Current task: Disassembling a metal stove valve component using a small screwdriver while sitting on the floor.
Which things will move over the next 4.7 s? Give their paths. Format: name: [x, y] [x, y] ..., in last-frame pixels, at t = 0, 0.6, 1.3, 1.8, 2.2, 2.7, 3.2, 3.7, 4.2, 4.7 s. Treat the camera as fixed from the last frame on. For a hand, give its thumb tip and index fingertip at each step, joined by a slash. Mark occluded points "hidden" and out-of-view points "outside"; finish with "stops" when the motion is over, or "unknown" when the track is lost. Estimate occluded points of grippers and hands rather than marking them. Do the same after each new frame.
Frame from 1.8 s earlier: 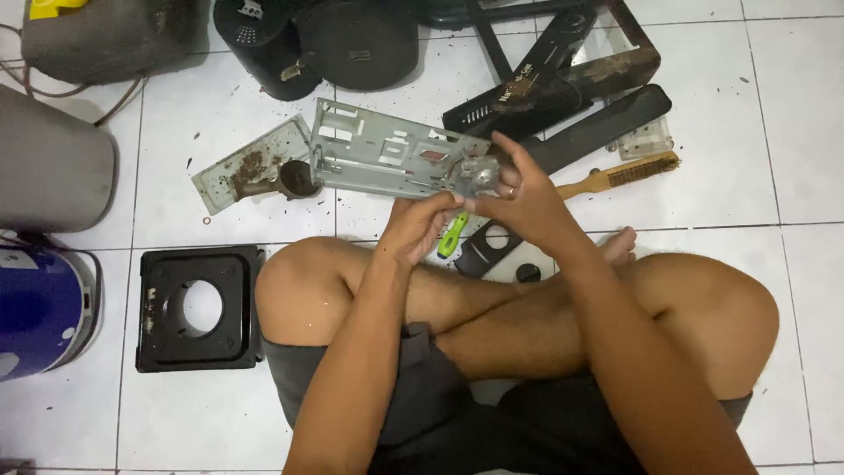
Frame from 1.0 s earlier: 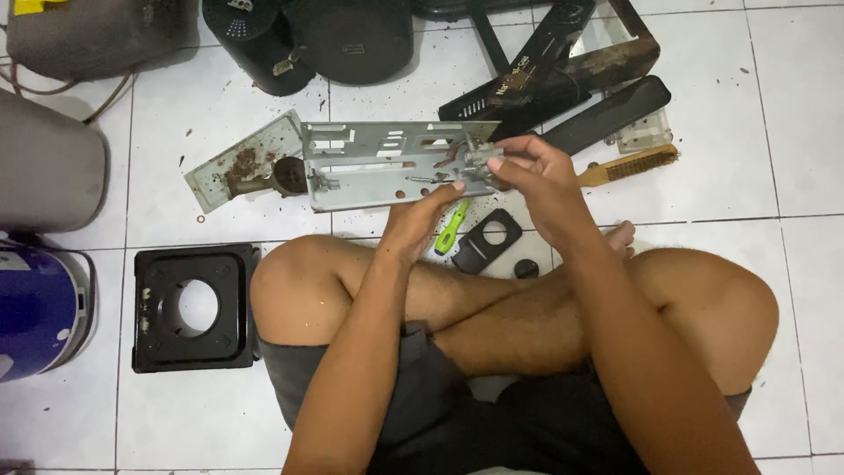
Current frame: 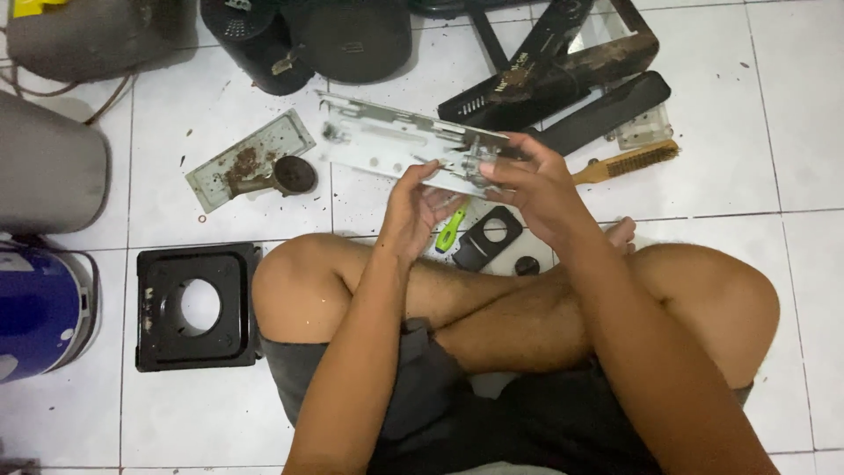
gray metal stove bracket with valve: [411, 145] [383, 162] [359, 164] [327, 183] [335, 174] [355, 160] [357, 154] [365, 146] [373, 137] [387, 131]
small green-handled screwdriver: [455, 220] [455, 220] [453, 220] [461, 216] [500, 189] [485, 198] [483, 197] [484, 198] [486, 202] [487, 208]
small black rubber foot: hidden [457, 186] [441, 175] [407, 167] [420, 165] [433, 175] [436, 176] [436, 181] [439, 185] [442, 194]
left hand: [434, 161]/[438, 161] [440, 152]/[426, 156] [440, 150]/[410, 141] [406, 154]/[400, 154] [418, 151]/[411, 146] [433, 135]/[404, 153] [433, 128]/[399, 150] [440, 141]/[402, 150] [438, 144]/[405, 148] [448, 151]/[411, 151]
right hand: [481, 169]/[491, 138] [474, 206]/[468, 149] [450, 224]/[469, 250] [449, 219]/[471, 231] [516, 184]/[518, 199] [499, 200]/[496, 203] [492, 194]/[492, 200] [488, 206]/[492, 195] [490, 201]/[498, 203] [486, 212]/[496, 207]

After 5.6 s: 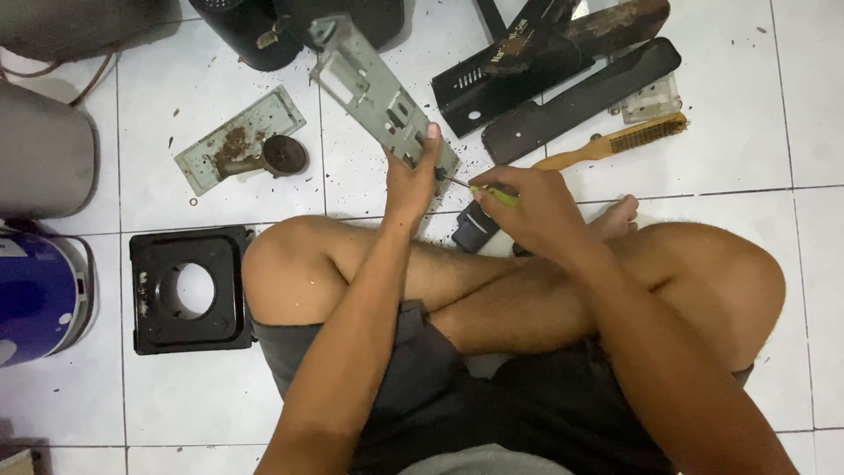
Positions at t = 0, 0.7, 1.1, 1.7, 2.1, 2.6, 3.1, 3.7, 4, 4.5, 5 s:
gray metal stove bracket with valve: [382, 102] [395, 98] [399, 101] [410, 99] [412, 105] [401, 104] [406, 108] [424, 106] [425, 109] [422, 113] [428, 120]
small black rubber foot: [440, 173] [444, 179] [443, 183] [442, 188] [444, 189] [443, 181] [443, 186] [444, 195] stops
left hand: [440, 119]/[396, 121] [445, 127]/[399, 132] [447, 128]/[399, 140] [440, 134]/[407, 146] [440, 132]/[406, 149] [426, 117]/[404, 144] [430, 126]/[408, 149] [442, 132]/[416, 154] [439, 131]/[414, 155] [438, 132]/[413, 156] [440, 127]/[420, 155]
right hand: [483, 191]/[474, 183] [487, 191]/[505, 192] [485, 202]/[492, 185] [477, 198]/[497, 193] [479, 191]/[502, 196] [505, 198]/[497, 174] [495, 187]/[497, 187] [492, 183]/[502, 185] [489, 196]/[491, 195] [484, 206]/[478, 198] [476, 191]/[474, 195]

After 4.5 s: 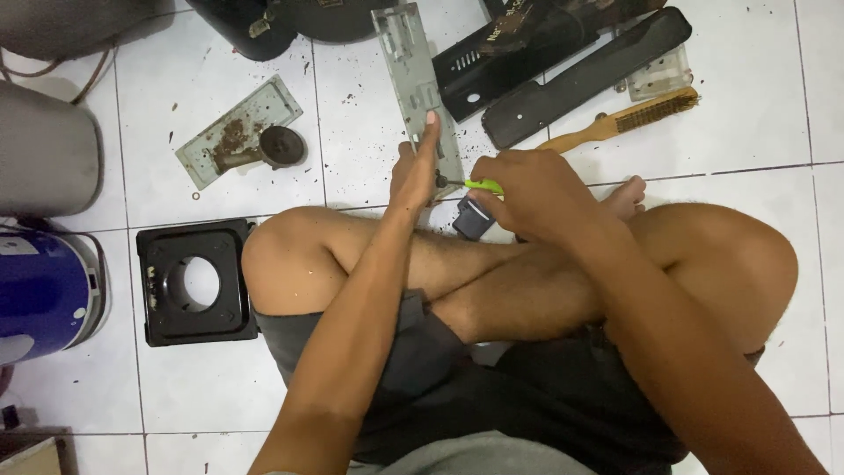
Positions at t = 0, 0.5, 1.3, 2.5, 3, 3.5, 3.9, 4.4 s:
gray metal stove bracket with valve: [417, 98] [422, 105] [415, 106] [427, 104] [424, 103] [427, 100] [422, 109] [436, 107]
small green-handled screwdriver: [483, 185] [477, 175] [470, 177] [472, 176] [469, 175] [465, 175] hidden hidden
left hand: [433, 116]/[409, 143] [434, 110]/[416, 141] [433, 109]/[419, 138] [441, 112]/[424, 144] [439, 113]/[423, 145] [442, 109]/[423, 143] [442, 116]/[423, 151] [462, 114]/[430, 151]
right hand: [481, 190]/[474, 182] [472, 175]/[470, 180] [470, 184]/[490, 180] [480, 161]/[506, 169] [474, 181]/[479, 165] [473, 173]/[485, 155] [478, 171]/[497, 174] [476, 192]/[494, 177]

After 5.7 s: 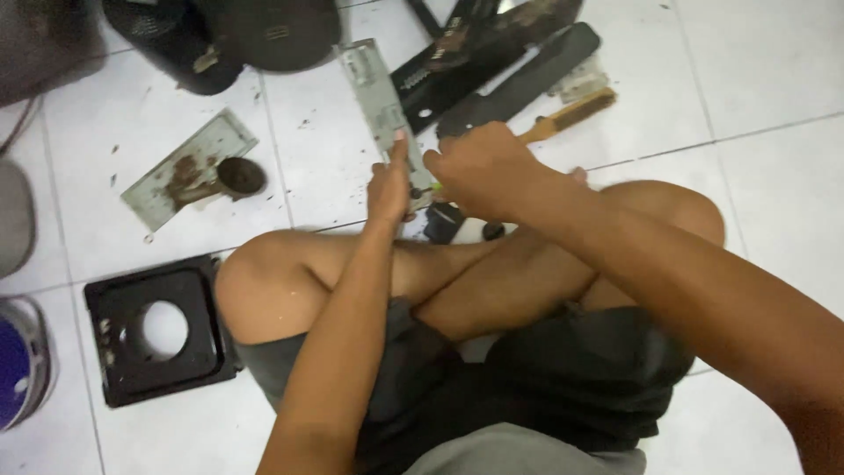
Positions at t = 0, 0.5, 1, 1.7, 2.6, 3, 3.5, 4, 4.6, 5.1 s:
small green-handled screwdriver: [438, 187] [437, 186] [438, 185] [444, 179] [445, 178] [448, 176] [442, 165] [429, 174] [526, 136] [554, 92]
left hand: [402, 138]/[386, 166] [403, 128]/[390, 166] [399, 132]/[388, 166] [404, 128]/[391, 165] [400, 132]/[389, 165] [399, 128]/[387, 164] [403, 124]/[395, 158] [403, 115]/[395, 159] [391, 129]/[405, 159] [394, 130]/[400, 159]
right hand: [455, 189]/[451, 167] [446, 184]/[461, 167] [442, 184]/[475, 177] [455, 189]/[454, 163] [463, 185]/[450, 153] [459, 179]/[463, 161] [426, 198]/[429, 176] [418, 191]/[419, 177] [534, 157]/[531, 150] [553, 113]/[556, 113]

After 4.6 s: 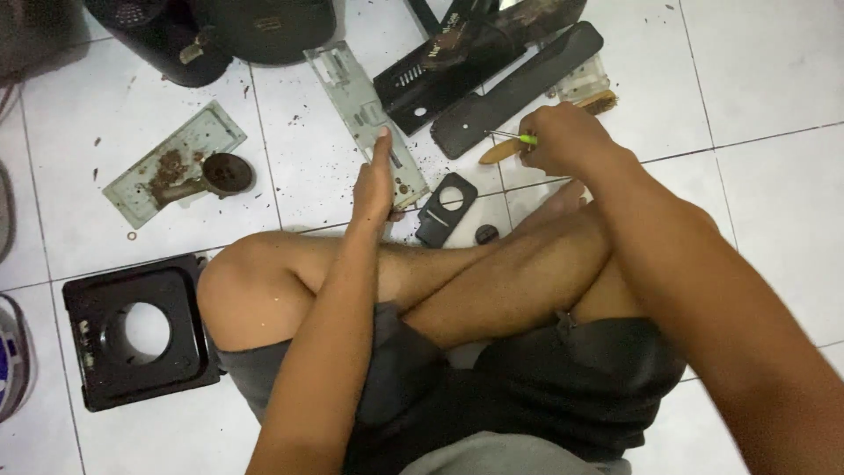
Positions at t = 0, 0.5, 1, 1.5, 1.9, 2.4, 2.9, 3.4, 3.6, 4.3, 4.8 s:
small green-handled screwdriver: [524, 139] [554, 91] [537, 102] [553, 97] [556, 89] [515, 178] [524, 168] [522, 154] [507, 145] [436, 172] [437, 164]
wooden-handled wire brush: [549, 131] [549, 127] [549, 133] [557, 142] [558, 143] [577, 137] [599, 151] [603, 143] stops
left hand: [382, 132]/[397, 161] [384, 133]/[392, 160] [380, 132]/[398, 163] [382, 129]/[401, 163] [380, 129]/[402, 162] [381, 133]/[403, 167] [382, 135]/[404, 168] [401, 118]/[392, 155] [383, 126]/[389, 153] [386, 106]/[395, 151] [402, 126]/[384, 153]
right hand: [532, 161]/[529, 152] [553, 114]/[555, 114] [542, 129]/[543, 126] [558, 120]/[559, 108] [564, 105]/[570, 101] [530, 200]/[528, 180] [533, 194]/[542, 170] [542, 164]/[545, 165] [511, 160]/[513, 160] [406, 211]/[427, 177] [406, 202]/[423, 171]

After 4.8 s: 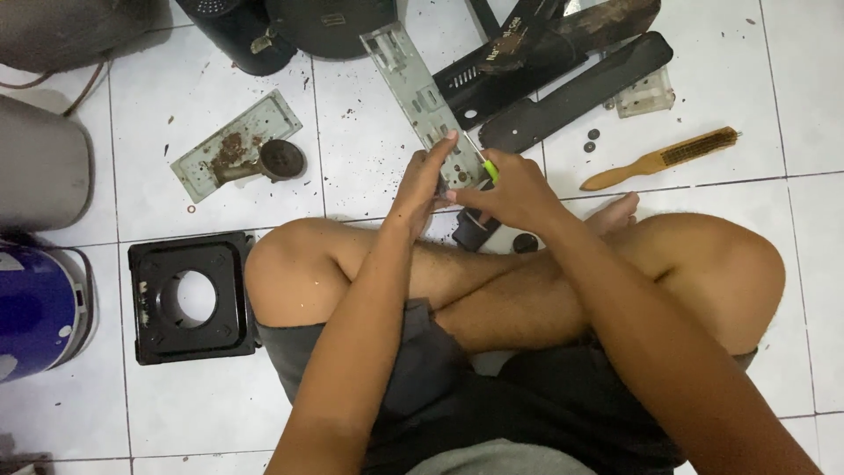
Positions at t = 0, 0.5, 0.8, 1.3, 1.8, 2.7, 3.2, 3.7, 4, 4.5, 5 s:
gray metal stove bracket with valve: [425, 107] [436, 98] [439, 99] [433, 98] [434, 102] [431, 99] [443, 104] stops
small green-handled screwdriver: [488, 165] [496, 174] [491, 167] [482, 167] [476, 170] [481, 182] [484, 185] [491, 189] [482, 187] stops
left hand: [459, 125]/[434, 150] [446, 125]/[427, 148] [440, 114]/[431, 136] [400, 113]/[412, 120] [401, 103]/[446, 121] [427, 133]/[426, 143] [439, 136]/[426, 141] [441, 144]/[425, 143] [438, 148]/[425, 146] [431, 147]/[417, 145] [433, 147]/[417, 148]
right hand: [453, 200]/[472, 172] [498, 187]/[493, 162] [485, 176]/[490, 164] [471, 187]/[474, 162] [465, 192]/[467, 165] [491, 192]/[471, 176] [489, 191]/[470, 181] [489, 197]/[468, 188] [493, 196]/[472, 186] [484, 190]/[498, 183] [498, 183]/[495, 188]

